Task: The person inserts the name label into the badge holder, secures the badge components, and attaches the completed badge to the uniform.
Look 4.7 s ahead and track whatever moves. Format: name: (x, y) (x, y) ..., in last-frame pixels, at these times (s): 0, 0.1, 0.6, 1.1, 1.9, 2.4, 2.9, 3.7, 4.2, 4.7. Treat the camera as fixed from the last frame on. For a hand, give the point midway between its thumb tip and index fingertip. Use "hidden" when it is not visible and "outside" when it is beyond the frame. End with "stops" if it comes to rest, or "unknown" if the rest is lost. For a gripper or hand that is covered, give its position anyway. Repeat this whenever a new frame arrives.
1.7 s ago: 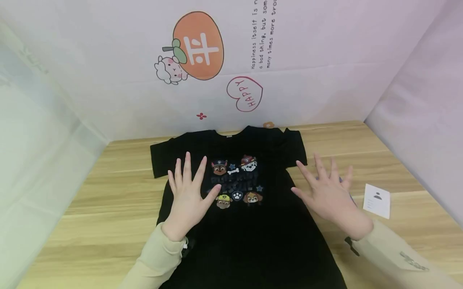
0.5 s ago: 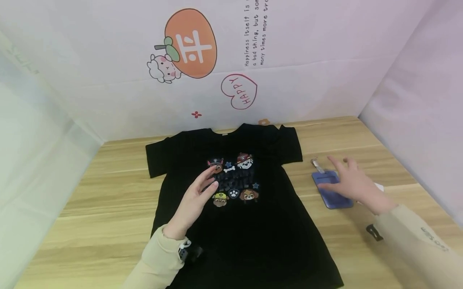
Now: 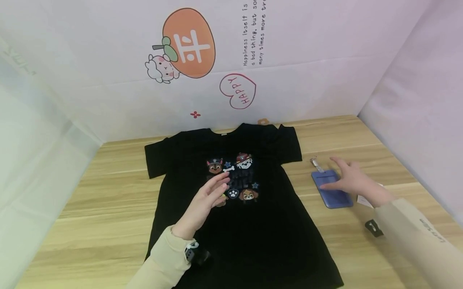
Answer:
blue plastic badge holder: (332, 189) (332, 189) (329, 189) (326, 194) (323, 200) (326, 200) (326, 199) (300, 184) (278, 185) (263, 185)
metal badge clip with clear strap: (316, 165) (316, 165) (316, 164) (315, 169) (317, 173) (317, 173) (317, 172) (302, 155) (284, 154) (271, 154)
left hand: (232, 179) (234, 179) (240, 183) stops
right hand: (331, 172) (330, 173) (324, 176) (327, 183) (322, 193) (325, 187) (330, 181) (311, 168) (292, 169) (278, 169)

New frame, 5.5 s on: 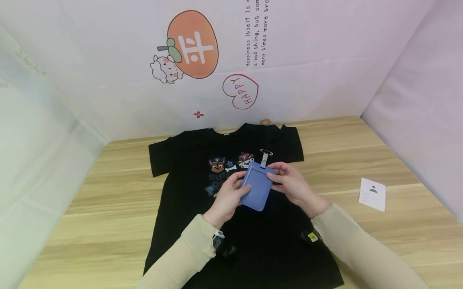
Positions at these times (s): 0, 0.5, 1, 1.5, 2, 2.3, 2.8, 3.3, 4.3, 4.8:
blue plastic badge holder: (256, 186) (254, 189) (254, 193) (256, 197) (258, 201) (261, 203) (258, 203) (256, 204) (241, 204) (245, 209)
metal badge clip with clear strap: (265, 157) (270, 163) (272, 166) (275, 171) (276, 177) (277, 181) (276, 181) (277, 181) (270, 187) (269, 184)
left hand: (254, 178) (251, 180) (251, 184) (252, 188) (255, 190) (257, 192) (255, 193) (256, 191) (258, 182) (261, 187)
right hand: (272, 171) (278, 169) (285, 165) (287, 168) (284, 177) (284, 179) (285, 177) (283, 178) (276, 189) (274, 182)

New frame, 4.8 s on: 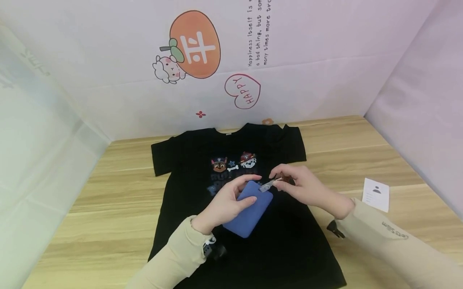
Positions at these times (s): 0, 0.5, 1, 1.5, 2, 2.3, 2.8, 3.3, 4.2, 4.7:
blue plastic badge holder: (247, 209) (253, 210) (251, 212) (251, 218) (248, 223) (248, 225) (253, 222) (258, 224) stops
metal badge clip with clear strap: (271, 184) (270, 179) (262, 181) (258, 183) (260, 185) (261, 183) (262, 185) (265, 183) (269, 179) (268, 180)
left hand: (263, 187) (264, 188) (264, 186) (263, 192) (265, 197) (264, 199) (266, 197) (268, 199) (267, 191) (267, 193)
right hand: (276, 182) (273, 173) (265, 171) (260, 178) (261, 183) (260, 188) (265, 183) (266, 180) (271, 174) (271, 175)

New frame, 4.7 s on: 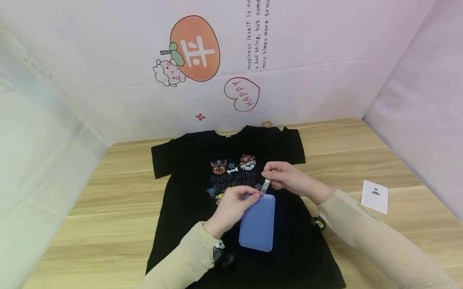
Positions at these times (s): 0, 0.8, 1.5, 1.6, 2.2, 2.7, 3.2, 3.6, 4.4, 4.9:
blue plastic badge holder: (258, 222) (256, 220) (248, 219) (246, 218) stops
metal badge clip with clear strap: (267, 182) (271, 180) (276, 182) (278, 184) (280, 196) (277, 199) stops
left hand: (266, 195) (262, 195) (254, 193) (252, 193) (246, 192) stops
right hand: (270, 177) (270, 179) (279, 178) (280, 181) (283, 192) (280, 196) (278, 197) (277, 196) (278, 190) (279, 184)

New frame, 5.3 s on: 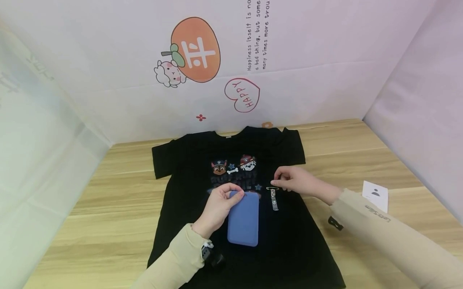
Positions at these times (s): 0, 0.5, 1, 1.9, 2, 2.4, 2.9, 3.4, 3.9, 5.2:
blue plastic badge holder: (243, 218) (244, 219) (245, 221) (248, 222) (249, 222) (249, 208) (249, 206) (252, 210) stops
left hand: (248, 193) (250, 194) (252, 195) (254, 196) (253, 196) (251, 204) (248, 204) (249, 209) stops
right hand: (278, 183) (274, 182) (262, 195) (262, 200) (263, 199) (268, 189) (269, 190) stops

